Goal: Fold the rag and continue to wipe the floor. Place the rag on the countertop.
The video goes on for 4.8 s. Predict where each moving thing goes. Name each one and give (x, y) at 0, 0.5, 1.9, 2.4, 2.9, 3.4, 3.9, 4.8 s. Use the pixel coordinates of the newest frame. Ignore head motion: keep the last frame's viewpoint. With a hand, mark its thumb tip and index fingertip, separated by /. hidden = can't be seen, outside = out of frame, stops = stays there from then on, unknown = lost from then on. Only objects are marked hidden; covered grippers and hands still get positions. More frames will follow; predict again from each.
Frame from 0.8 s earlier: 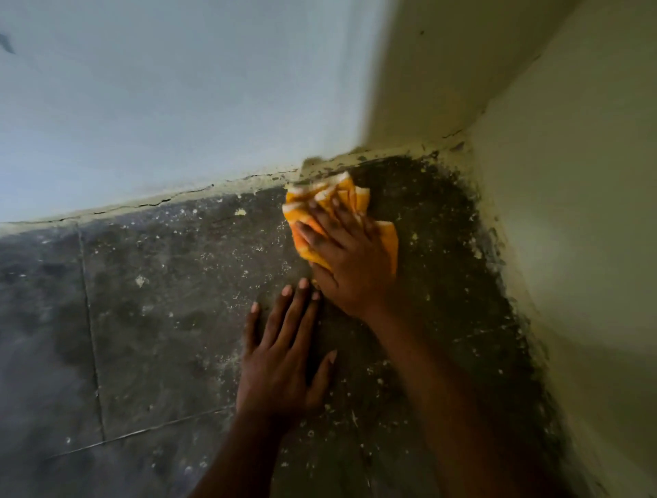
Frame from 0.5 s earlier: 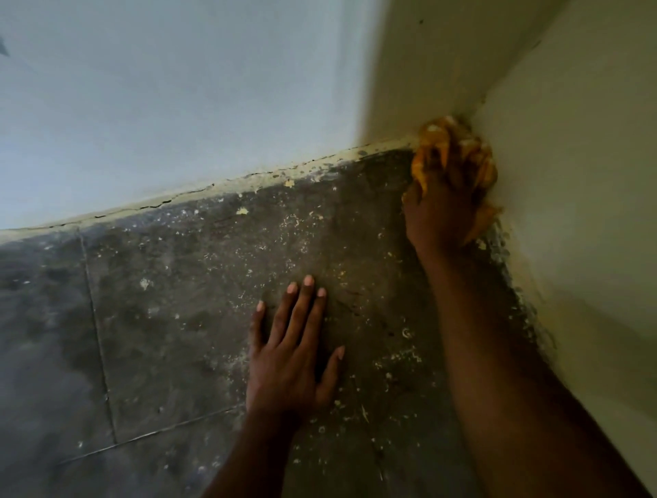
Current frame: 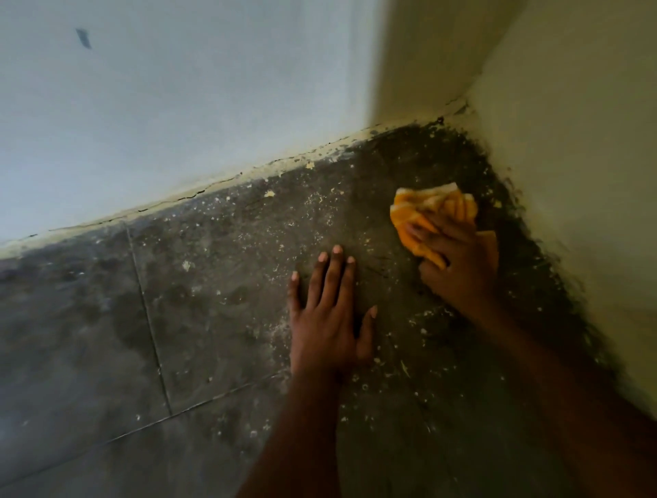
orange rag: (439, 221) (478, 439) hidden hidden hidden hidden hidden hidden
left hand: (370, 307)/(345, 261) (371, 376)/(363, 339) unknown
right hand: (424, 261)/(413, 226) (480, 450)/(491, 396) unknown

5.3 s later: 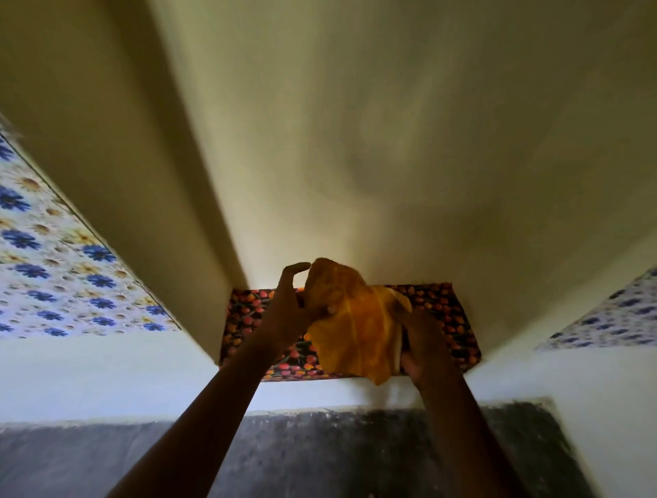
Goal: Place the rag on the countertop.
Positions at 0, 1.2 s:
left hand: (333, 313)/(312, 270) (326, 300)/(318, 293)
right hand: (387, 299)/(379, 299) (366, 303)/(378, 298)

